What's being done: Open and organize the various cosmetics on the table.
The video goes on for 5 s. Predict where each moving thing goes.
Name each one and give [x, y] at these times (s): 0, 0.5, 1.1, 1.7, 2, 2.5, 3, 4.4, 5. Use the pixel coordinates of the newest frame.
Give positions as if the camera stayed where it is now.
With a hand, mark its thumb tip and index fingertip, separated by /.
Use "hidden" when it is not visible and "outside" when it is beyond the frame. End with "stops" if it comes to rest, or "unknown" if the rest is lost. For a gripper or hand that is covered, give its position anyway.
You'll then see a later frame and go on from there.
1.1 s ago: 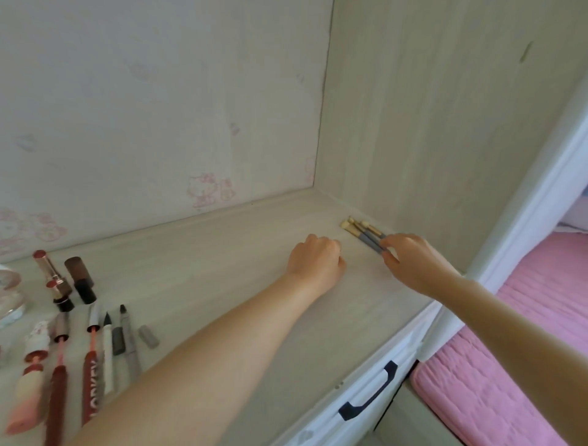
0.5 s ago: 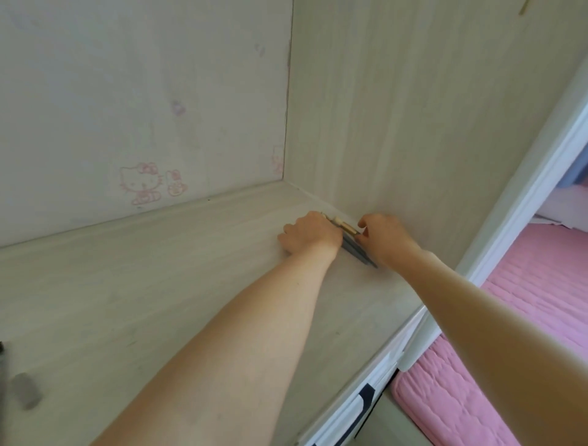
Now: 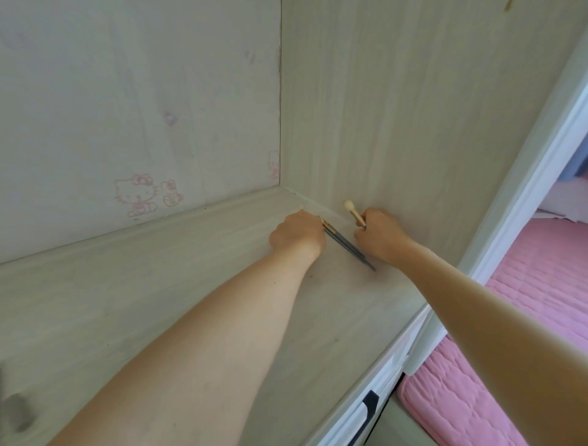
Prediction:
pair of gray-handled makeup brushes: [326, 232] [320, 219] [319, 229] [299, 218] [270, 222] [55, 295] hidden hidden hidden
bunch of gray-and-gold makeup brushes: [360, 234] [359, 234] [365, 235] [351, 238] [347, 235] [272, 273] [3, 392] outside hidden
left hand: [305, 221]/[303, 224] [322, 225]/[314, 230] [318, 233]/[309, 228] [301, 223]/[300, 233] [281, 223]/[283, 228] [170, 275]/[167, 280] outside outside unknown
right hand: [360, 229]/[362, 225] [353, 237]/[356, 239] [358, 237]/[367, 242] [350, 237]/[358, 236] [347, 238]/[351, 242] [264, 266]/[257, 278] outside outside unknown

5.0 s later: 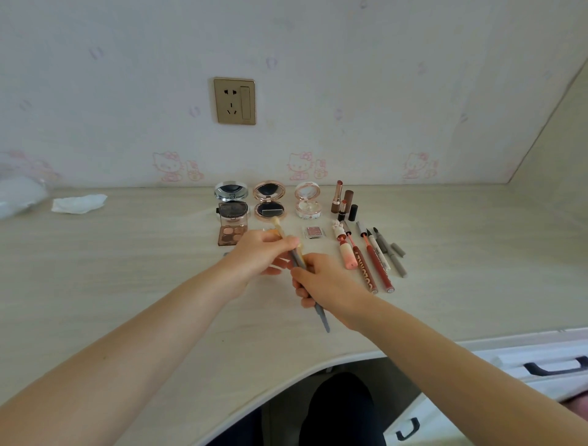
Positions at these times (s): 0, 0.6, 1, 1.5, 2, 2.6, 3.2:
bunch of gray-and-gold makeup brushes: [301, 269] [278, 257] [284, 272] [273, 279] [262, 283] [264, 269] [265, 265]
left hand: [297, 238]/[298, 249] [291, 230]/[291, 238] [308, 268]/[298, 269] [278, 288]/[279, 261] [245, 294]/[256, 282] [248, 270]/[259, 266] [249, 271]/[259, 261]
right hand: [294, 269]/[286, 275] [304, 233]/[310, 217] [318, 252]/[313, 248] [315, 264]/[304, 259] [310, 270]/[303, 256] [300, 265]/[291, 258] [290, 260]/[284, 240]

